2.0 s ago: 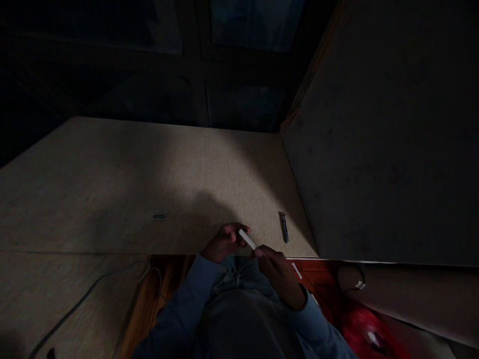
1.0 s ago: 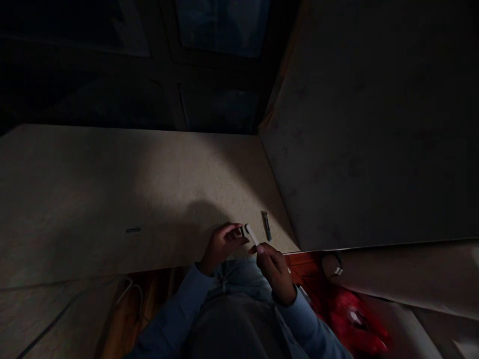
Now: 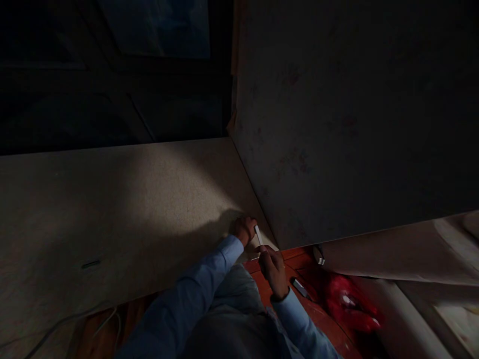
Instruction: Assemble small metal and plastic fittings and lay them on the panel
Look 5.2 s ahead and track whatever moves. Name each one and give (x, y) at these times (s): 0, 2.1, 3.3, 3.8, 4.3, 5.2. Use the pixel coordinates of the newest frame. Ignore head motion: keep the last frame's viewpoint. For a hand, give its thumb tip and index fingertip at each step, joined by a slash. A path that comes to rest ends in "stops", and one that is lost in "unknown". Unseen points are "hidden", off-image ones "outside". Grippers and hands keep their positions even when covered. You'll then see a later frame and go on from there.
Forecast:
white toothbrush with dark bristles: (260, 240) (229, 223) hidden (225, 226) (216, 230) (223, 228)
razor cartridge with teal strip: (91, 264) (91, 264) (91, 264) (94, 266) (165, 241) (239, 240)
clear plastic cartridge cover: (91, 262) (91, 262) hidden (91, 264) (163, 239) (237, 241)
left hand: (258, 227)/(256, 229) (182, 258)/(187, 256) (104, 269)/(95, 261) (102, 269)/(90, 253) (173, 246)/(159, 227) (239, 245)/(238, 226)
right hand: (263, 247)/(254, 255) (222, 232)/(227, 231) unknown

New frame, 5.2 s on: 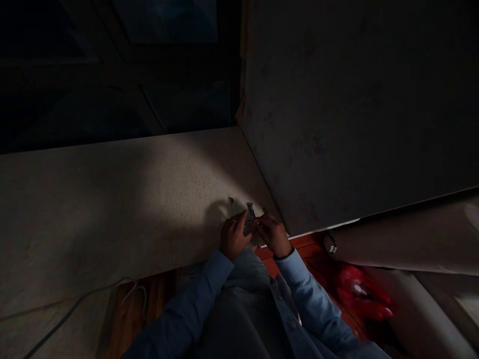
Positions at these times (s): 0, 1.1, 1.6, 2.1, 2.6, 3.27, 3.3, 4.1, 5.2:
black and silver razor handle: (252, 214) (252, 214) (252, 214) (250, 214) (223, 229) (185, 244) (183, 245) (160, 247) (197, 238)
razor cartridge with teal strip: (250, 224) (275, 220) (274, 220) (269, 219) (246, 220) (154, 240) (150, 241) (118, 245) (183, 226)
clear plastic cartridge cover: (248, 225) (268, 228) stops
left hand: (250, 229)/(249, 211) (263, 227)/(264, 215) (257, 215)/(251, 209) (253, 211)/(250, 214) (222, 217)/(224, 224) (179, 230)/(190, 239) (176, 231)/(187, 241) (152, 239)/(170, 239) (185, 226)/(199, 233)
right hand: (255, 223)/(251, 223) (277, 223)/(275, 224) (276, 223)/(275, 224) (272, 223)/(271, 224) (250, 221)/(250, 222) (182, 233)/(182, 233) (180, 234)/(179, 234) (158, 241)/(157, 231) (203, 232)/(198, 217)

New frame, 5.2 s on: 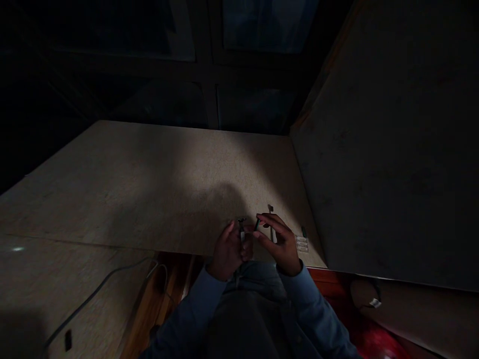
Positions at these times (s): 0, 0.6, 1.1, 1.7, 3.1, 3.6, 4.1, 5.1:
black and silver razor handle: (242, 235) (252, 242) (255, 244) (261, 230) (264, 228) (263, 222) (263, 220) (262, 230)
razor cartridge with teal strip: (257, 224) (267, 225) (270, 223) (271, 216) (275, 216) (272, 210) (270, 208) (270, 219)
left hand: (237, 221)/(249, 232) (252, 228)/(259, 245) (258, 228)/(264, 241) (263, 221)/(260, 239) (270, 223)/(262, 239) (265, 216)/(258, 234) (261, 211)/(258, 232) (261, 224)/(259, 241)
right hand: (255, 233)/(256, 217) (267, 239)/(267, 218) (275, 236)/(269, 218) (275, 227)/(269, 210) (277, 228)/(272, 210) (275, 220)/(268, 207) (273, 217)/(267, 206) (273, 231)/(268, 216)

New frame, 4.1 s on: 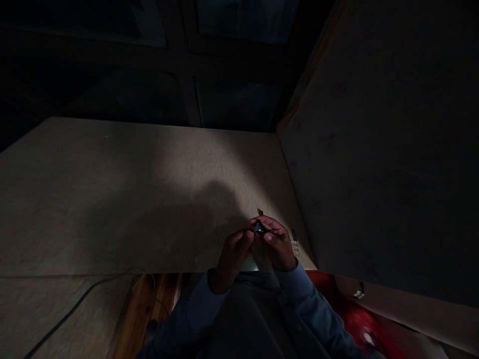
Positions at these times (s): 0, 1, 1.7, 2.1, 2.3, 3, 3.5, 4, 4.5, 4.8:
black and silver razor handle: (253, 237) (252, 250) (247, 256) (253, 264) (252, 266) (253, 241) (263, 235) stops
razor cartridge with teal strip: (260, 225) (260, 240) (254, 242) (261, 248) (260, 249) (253, 224) (261, 219) stops
left hand: (251, 230)/(249, 250) (251, 245)/(249, 260) (245, 248)/(248, 264) (253, 262)/(259, 257) (254, 263)/(258, 259) (256, 229)/(256, 231) (264, 224)/(261, 227) (266, 224)/(261, 223) stops
right hand: (264, 235)/(257, 220) (264, 251)/(258, 232) (255, 252)/(253, 236) (265, 252)/(261, 241) (268, 254)/(264, 242) (265, 240)/(267, 241) (273, 241)/(274, 242) (288, 239)/(289, 237) (289, 247)/(290, 241) (288, 245)/(288, 234)

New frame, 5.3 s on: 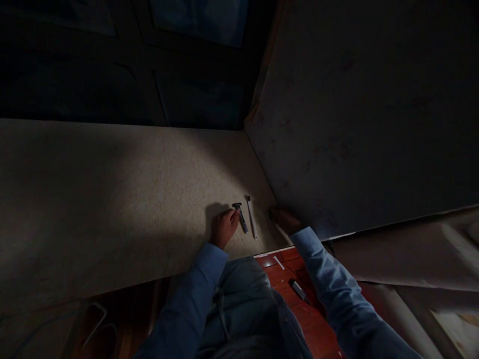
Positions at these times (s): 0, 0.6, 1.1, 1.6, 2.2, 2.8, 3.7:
dark razor cartridge: hidden hidden hidden (271, 222) (270, 214) stops
left hand: (239, 211)/(236, 220) (236, 211)/(233, 222) (237, 212)/(233, 223) (239, 212)/(234, 223) (245, 219)/(241, 208) stops
right hand: (274, 218)/(267, 215) (275, 215)/(272, 212) (268, 226)/(269, 228) (266, 226)/(270, 222) (268, 215)/(273, 216) (253, 226)/(254, 227) (256, 228)/(254, 229)

